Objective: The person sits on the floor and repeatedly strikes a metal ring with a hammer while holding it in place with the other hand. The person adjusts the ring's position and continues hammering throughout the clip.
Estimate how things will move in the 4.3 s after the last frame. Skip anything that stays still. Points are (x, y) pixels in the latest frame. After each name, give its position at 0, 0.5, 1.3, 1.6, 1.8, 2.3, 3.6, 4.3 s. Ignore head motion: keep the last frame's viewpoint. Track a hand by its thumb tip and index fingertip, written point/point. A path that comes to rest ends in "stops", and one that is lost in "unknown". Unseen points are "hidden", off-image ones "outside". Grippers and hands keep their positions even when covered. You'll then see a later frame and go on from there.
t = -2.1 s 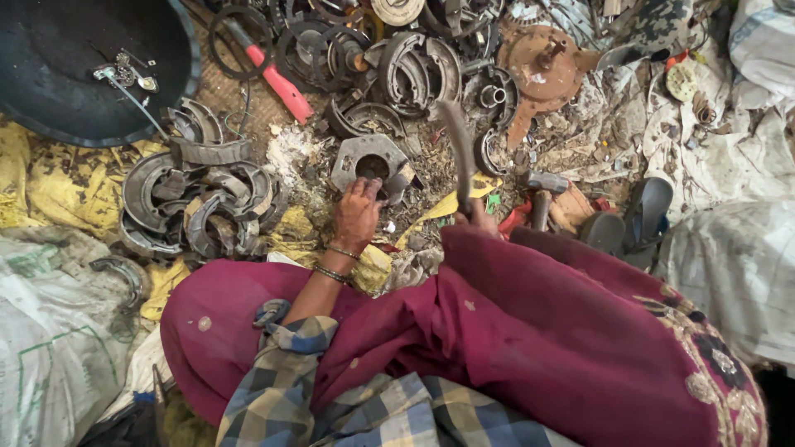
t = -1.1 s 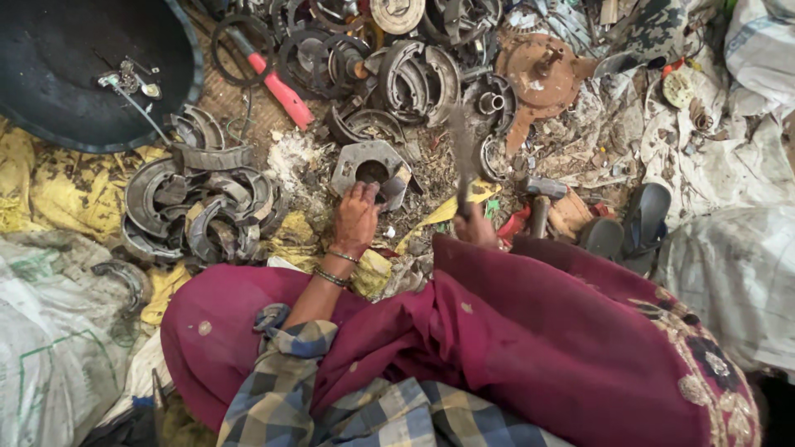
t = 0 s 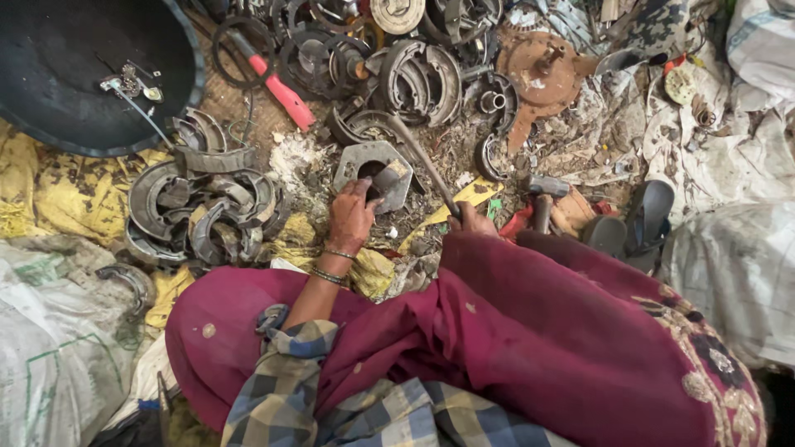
long curved metal blade: (424, 161) (443, 175) (447, 176) (496, 142) (533, 94) (318, 85) (425, 69) (399, 109)
curved metal brake shoe: (385, 181) (384, 181) (333, 147) (327, 151) (332, 157) (340, 155) (343, 151) (348, 155)
left hand: (377, 200)/(368, 180) (382, 199)/(370, 169) (357, 152)/(341, 127) (323, 152)/(311, 140) (331, 148)/(321, 150) (335, 147)/(327, 156) (333, 144)/(330, 155) (339, 149)/(335, 160)
right hand: (451, 220)/(458, 213) (461, 233)/(470, 232) (463, 242)/(470, 234) (508, 221)/(513, 223) (574, 198)/(587, 189) (397, 197)/(405, 193) (404, 185)/(410, 180) (391, 187)/(400, 184)

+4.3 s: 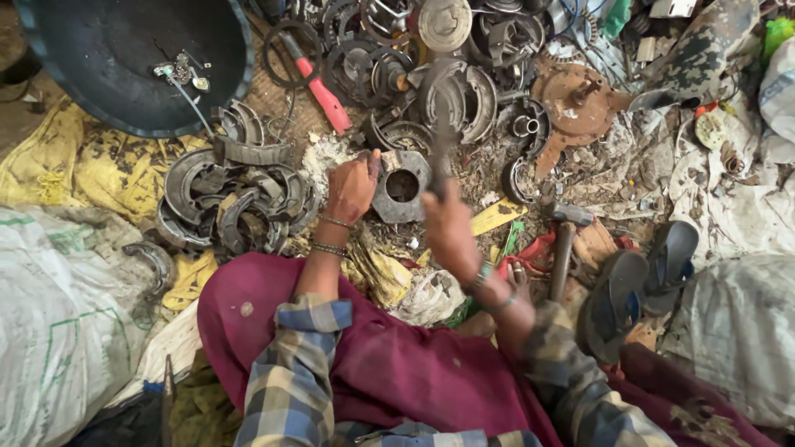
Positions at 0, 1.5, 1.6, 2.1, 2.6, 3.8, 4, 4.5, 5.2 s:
long curved metal blade: (443, 122) (416, 95) (479, 92) (412, 116) (387, 134) (433, 95) (443, 96) (388, 160) (391, 125)
curved metal brake shoe: (384, 161) (374, 156) (379, 152) (370, 155) (370, 156) (365, 152) (371, 159) (369, 161) (374, 166)
left hand: (377, 155)/(370, 164) (366, 148)/(360, 161) (367, 148)/(363, 160) (360, 149)/(357, 160) (361, 151)/(358, 166) (359, 153)/(352, 169) (363, 151)/(357, 169) (361, 157)/(359, 169) (368, 161)/(362, 179)
right hand: (426, 196)/(434, 194) (425, 202)/(426, 204) (441, 198)/(444, 192) (417, 217)/(419, 219) (410, 227)/(415, 224) (438, 198)/(443, 198) (432, 196)/(438, 191) (407, 222)/(417, 228) (410, 214)/(414, 219)

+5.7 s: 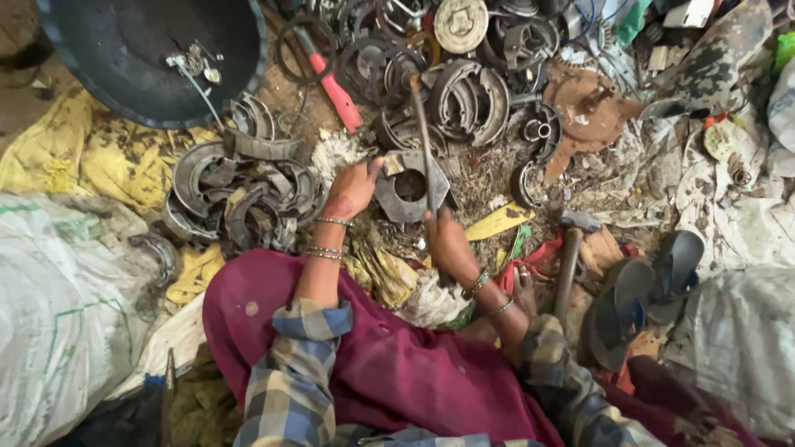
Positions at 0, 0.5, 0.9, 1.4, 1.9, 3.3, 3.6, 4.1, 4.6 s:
long curved metal blade: (425, 143) (401, 146) (430, 113) (436, 120) (502, 104) (428, 95) (414, 121) (443, 111) (497, 113)
right hand: (423, 205)/(432, 211) (412, 208)/(419, 212) (426, 199)/(426, 204) (432, 203)/(438, 203) (445, 196)/(444, 200) (434, 195)/(431, 199) (420, 202)/(419, 213) (430, 199)/(427, 204) (444, 199)/(438, 205)

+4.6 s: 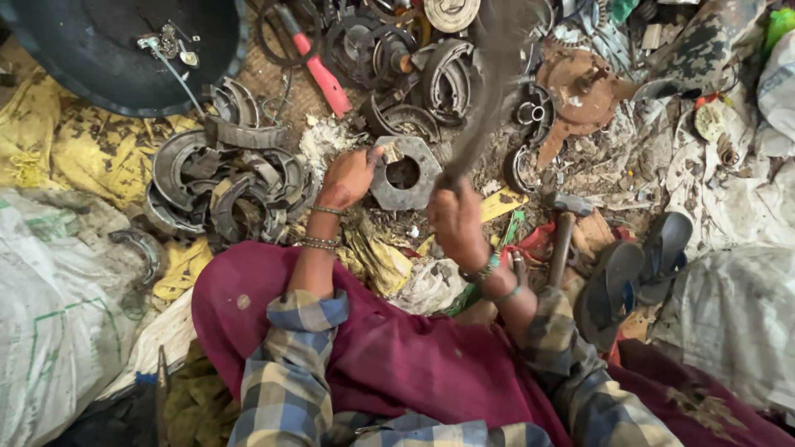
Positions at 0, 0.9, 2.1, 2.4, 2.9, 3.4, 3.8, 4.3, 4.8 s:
long curved metal blade: (492, 97) (448, 87) (472, 80) (401, 117) (404, 127) (404, 125) (404, 121) (408, 111) (427, 83)
right hand: (439, 187)/(432, 193) (440, 183)/(433, 192) (447, 179)/(435, 196) (411, 189)/(408, 203) (409, 192)/(413, 206) (410, 187)/(411, 203) (414, 195)/(413, 207) (418, 191)/(414, 202) (433, 176)/(431, 189)

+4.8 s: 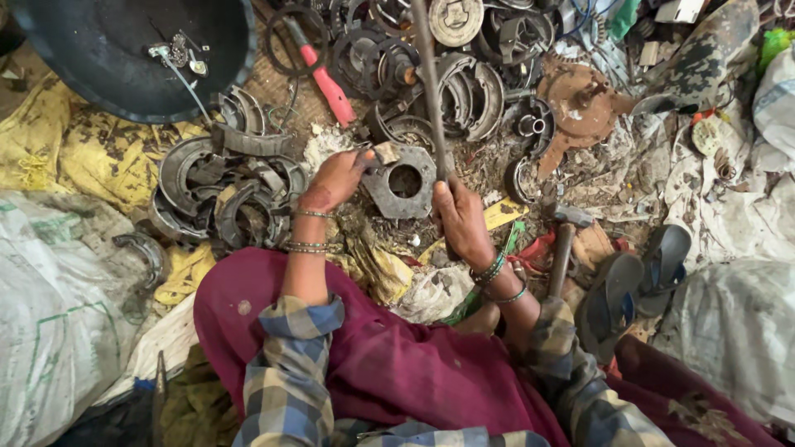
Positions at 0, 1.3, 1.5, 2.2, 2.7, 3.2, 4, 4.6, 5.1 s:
long curved metal blade: (432, 93) (404, 156) (421, 104) (436, 127) (472, 125) (475, 114) (412, 145) (434, 147) (447, 192)
curved metal brake shoe: (378, 155) (375, 160) (376, 161) (376, 163) (377, 164) (380, 165) (375, 160) (396, 162) (387, 161)
left hand: (370, 154)/(367, 163) (370, 160)/(370, 160) (374, 162)/(372, 161) (374, 164)/(373, 162) (376, 165)/(373, 162) (377, 164)/(374, 161) (372, 163)/(368, 159) (392, 190)/(391, 179) (379, 190)/(383, 182)
right hand: (437, 183)/(434, 197) (412, 215)/(421, 203) (423, 205)/(434, 190) (421, 203)/(432, 196) (432, 200)/(435, 197) (435, 195)/(438, 191) (419, 211)/(430, 207) (439, 193)/(450, 197) (434, 178)/(450, 173)

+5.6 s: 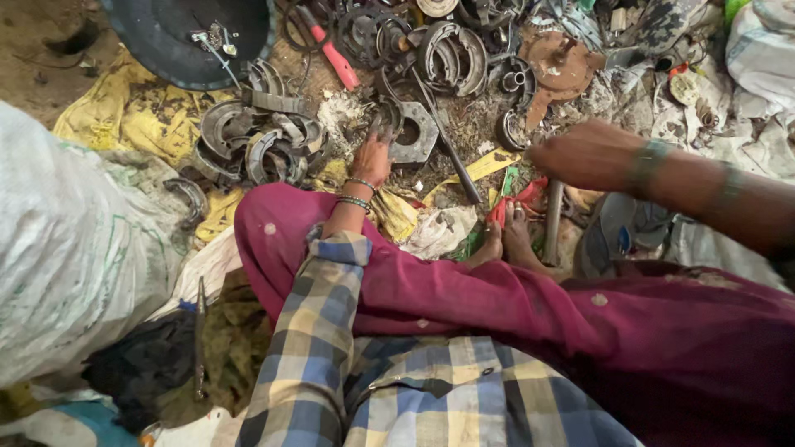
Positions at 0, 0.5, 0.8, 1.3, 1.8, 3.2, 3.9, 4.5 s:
long curved metal blade: (442, 134) (442, 134) (442, 134) (442, 134) (442, 134) (439, 112) (437, 88) (445, 104)
curved metal brake shoe: (389, 119) (386, 119) (394, 114) (395, 114) (396, 115) (390, 115) (411, 125) (413, 125)
left hand: (386, 163)/(386, 126) (397, 156)/(387, 123) (434, 147)/(422, 113) (491, 149)/(487, 102) (429, 151)/(415, 122) (398, 136)/(391, 129) (415, 149)/(414, 149) (425, 154)/(418, 152)
right hand: (549, 166)/(543, 156) (658, 218)/(659, 199) (624, 249)/(621, 233) (529, 160)/(523, 141) (460, 176)/(465, 169) (457, 177)/(462, 171) (455, 168)/(461, 157) (449, 167)/(459, 162)

